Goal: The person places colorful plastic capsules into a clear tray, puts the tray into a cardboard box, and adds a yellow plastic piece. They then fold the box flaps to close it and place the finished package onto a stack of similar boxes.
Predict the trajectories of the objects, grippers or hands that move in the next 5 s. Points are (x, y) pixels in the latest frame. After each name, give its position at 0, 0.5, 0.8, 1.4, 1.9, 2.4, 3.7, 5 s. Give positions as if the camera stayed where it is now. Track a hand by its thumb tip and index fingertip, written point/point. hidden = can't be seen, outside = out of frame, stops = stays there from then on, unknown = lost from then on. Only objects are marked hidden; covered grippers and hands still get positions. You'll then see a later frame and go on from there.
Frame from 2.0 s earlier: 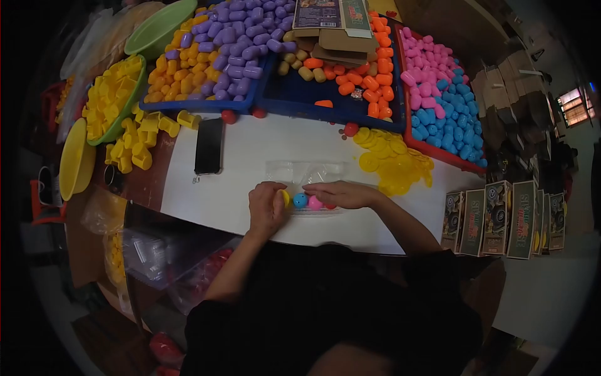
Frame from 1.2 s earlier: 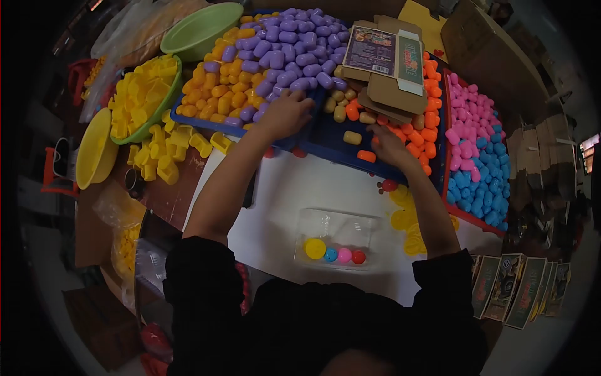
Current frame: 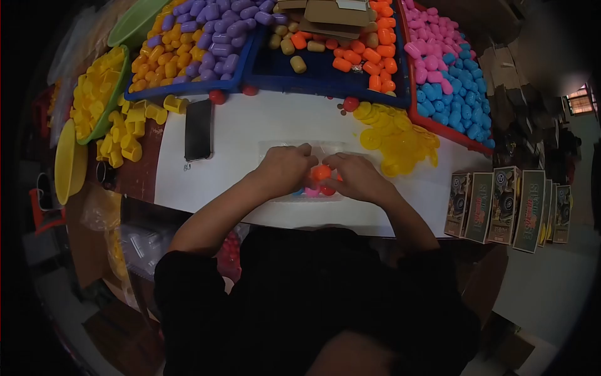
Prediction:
purple capsule: hidden (312, 153) (315, 159) hidden hidden hidden (284, 159) (284, 159)
amber capsule: hidden (307, 177) (298, 174) (281, 169) (269, 165) stops
orange capsule: (321, 173) (282, 163) stops
tan capsule: (298, 64) (298, 64) (298, 64) (291, 61) (302, 156) (297, 160) (297, 160) hidden
printed cardboard box: (336, 9) (336, 9) (336, 9) (336, 9) (336, 9) outside (406, 183) (423, 174)
orange capsule: (339, 177) (343, 172) (367, 152) (357, 108) (349, 79) stops
left hand: (312, 174)/(315, 161) (314, 162)/(314, 143) (312, 171)/(317, 155) (303, 171)/(314, 162) (277, 155)/(285, 146) (300, 131)/(303, 120) (375, 214)/(377, 152) (365, 191)/(341, 132)
right hand: (328, 184)/(328, 160) (339, 180)/(345, 166) (362, 159)/(371, 143) (290, 69)/(293, 55) (307, 165)/(311, 155) outside (402, 222)/(429, 203) (439, 205)/(483, 160)

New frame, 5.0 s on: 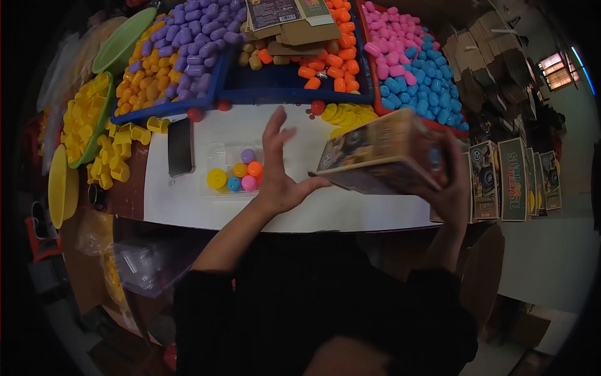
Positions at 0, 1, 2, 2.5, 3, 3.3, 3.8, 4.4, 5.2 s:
clear plastic tray: (239, 170) (255, 173) (246, 182) hidden hidden hidden hidden hidden hidden
yellow plastic cup: (217, 179) hidden (231, 193) hidden hidden hidden hidden hidden hidden
blue capsule: (234, 183) hidden (252, 199) hidden hidden hidden hidden hidden hidden
pink capsule: (249, 182) (248, 183) (267, 200) hidden hidden hidden hidden hidden hidden
purple capsule: (248, 156) (253, 158) (270, 173) hidden hidden hidden hidden hidden hidden
amber capsule: (240, 170) (243, 171) (261, 187) hidden hidden hidden hidden hidden hidden
printed cardboard box: (385, 155) (351, 194) (310, 188) (298, 188) (307, 190) (310, 187) (319, 175) (316, 177) (318, 180)
yellow plastic disc: hidden hidden hidden hidden hidden (366, 157) (322, 176) (320, 184) (311, 194)
left hand: (330, 178)/(296, 125) (232, 201)/(255, 141) (228, 193)/(226, 189) (266, 175)/(284, 183) (248, 201)/(252, 180) (279, 225)/(287, 196) (302, 211)/(306, 183) (303, 209)/(306, 159) (300, 199)/(299, 176)
right hand: (408, 184)/(445, 132) (319, 206)/(319, 209) (272, 207)/(275, 206) (284, 215)/(287, 192) (373, 147)/(376, 139) (366, 162)/(375, 159) (327, 184)/(326, 167) (323, 197)/(327, 180) (322, 197)/(319, 189)

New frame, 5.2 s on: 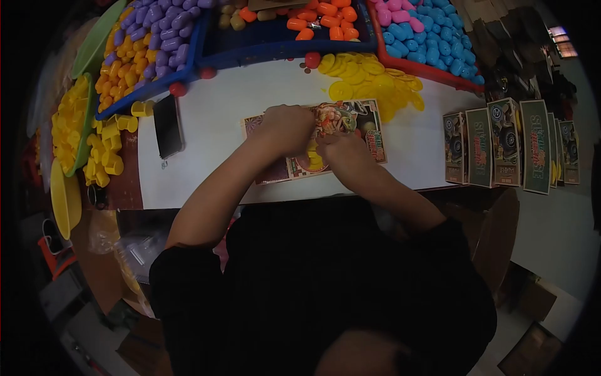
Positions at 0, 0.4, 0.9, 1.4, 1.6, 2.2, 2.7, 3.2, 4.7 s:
printed cardboard box: (319, 141) (331, 142) (343, 122) (343, 153) (338, 145) (321, 134) (572, 151) (577, 153) (571, 145)
yellow plastic disc: (313, 157) hidden hidden hidden hidden hidden (585, 137) (588, 145) hidden
left hand: (300, 164)/(297, 138) (260, 130)/(245, 109) (307, 106)/(303, 75) (317, 180)/(336, 119) (315, 177)/(333, 119) (244, 137)/(236, 127) (162, 180)/(153, 173) (156, 275)/(150, 272) (130, 106)/(127, 108)
right hand: (325, 159)/(321, 151) (301, 198)/(299, 154) (388, 131)/(390, 100) (351, 182)/(348, 136) (341, 186)/(336, 132) (354, 186)/(375, 128) (570, 167)/(578, 157) (570, 167)/(580, 168) (292, 187)/(286, 177)

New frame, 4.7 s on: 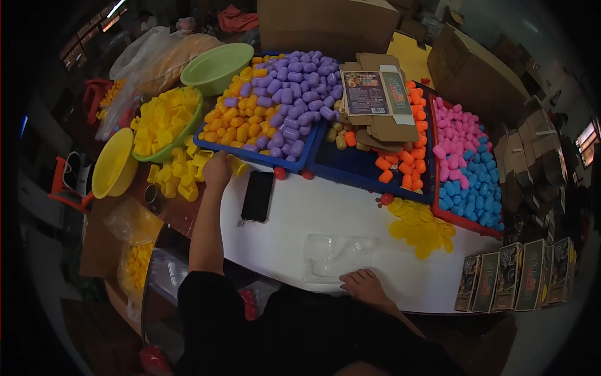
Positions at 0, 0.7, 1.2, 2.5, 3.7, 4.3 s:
clear plastic tray: (340, 258) (342, 253) (341, 261) (349, 253) (346, 253) (347, 244)
blue capsule: hidden hidden hidden hidden (425, 197) (338, 262)
left hand: (235, 158)/(230, 157) (325, 258)/(316, 254) (319, 258)/(318, 253) (321, 255)/(319, 251) (323, 256)/(320, 251) (325, 253)/(319, 243)
right hand: (343, 287)/(342, 279) (341, 282)/(344, 275) (277, 186)/(275, 176) (447, 181)/(456, 172) (427, 205)/(426, 188) (347, 277)/(338, 255)

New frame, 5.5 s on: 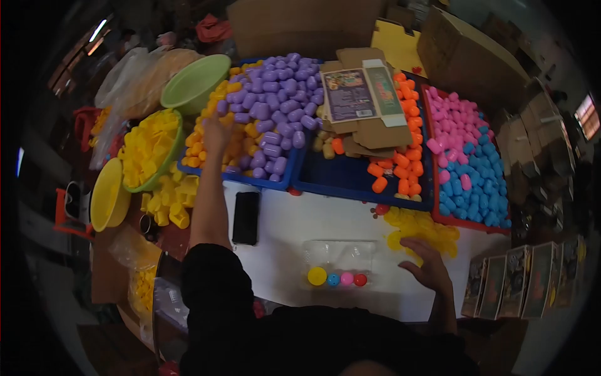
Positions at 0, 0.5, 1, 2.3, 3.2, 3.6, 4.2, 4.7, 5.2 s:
purple capsule: hidden hidden (247, 218) (342, 255) (322, 257) stops
amber capsule: hidden (212, 135) (251, 195) hidden (314, 270) stops
orange capsule: (379, 184) (367, 171) hidden (361, 266) (339, 270) stops
printed cardboard box: (362, 97) (362, 97) (362, 97) (362, 97) (386, 124) (410, 178) (405, 271) (404, 271) (433, 267)
left hand: (227, 119)/(220, 112) (215, 139)/(212, 137) (245, 195)/(244, 180) (342, 262)/(348, 253) (372, 182)/(349, 151) (381, 237)/(385, 198) (391, 302)/(399, 265) (403, 314)/(402, 272) (387, 303)/(383, 265)
right hand: (399, 267)/(403, 244) (370, 188)/(375, 172) (322, 152)/(322, 143) (356, 279)/(363, 261) (423, 182)/(441, 161) (450, 251)/(446, 233) (417, 299)/(442, 285) (405, 311)/(422, 276) (460, 311)/(494, 267)

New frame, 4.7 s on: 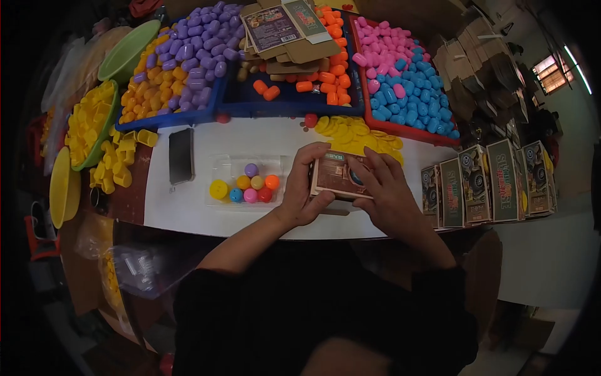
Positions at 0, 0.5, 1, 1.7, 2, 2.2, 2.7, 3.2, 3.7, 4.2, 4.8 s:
clear plastic tray: (248, 181) (248, 181) (248, 181) (254, 183) (248, 189) (226, 188) (232, 195) hidden hidden hidden hidden
yellow plastic cup: (219, 189) (219, 189) (219, 189) (213, 197) (210, 200) (209, 202) (222, 202) hidden hidden hidden hidden
blue capsule: (236, 195) (236, 195) (236, 195) (234, 193) (240, 197) (224, 203) (242, 207) hidden hidden hidden hidden
pink capsule: (251, 196) (251, 196) (251, 196) (246, 193) (251, 198) (235, 201) hidden hidden hidden hidden hidden
amber capsule: (243, 182) (243, 182) (243, 182) (241, 183) (250, 187) (241, 190) (250, 195) hidden hidden hidden hidden
printed cardboard box: (345, 177) (375, 168) (370, 217) (337, 199) (317, 190) (303, 191) (302, 192) (282, 193) (281, 198) (289, 189) (300, 180)
yellow plastic disc: hidden hidden hidden hidden hidden hidden hidden hidden hidden (350, 138) (306, 179)
left hand: (343, 205)/(328, 153) (322, 197)/(303, 146) (335, 225)/(347, 223) (233, 208)/(254, 153) (242, 216)/(264, 159) (241, 210)/(242, 152) (220, 204)/(227, 203) (247, 176)/(263, 189) (233, 179)/(242, 178) (266, 220)/(270, 190) (284, 205)/(290, 171)
right hand: (350, 210)/(356, 161) (413, 197)/(442, 148) (357, 249)/(369, 219) (302, 212)/(302, 211) (277, 207)/(277, 206) (258, 211)/(257, 205) (261, 213)/(261, 207) (282, 219)/(282, 188) (299, 205)/(294, 190) (341, 142)/(342, 136) (310, 193)/(313, 180)

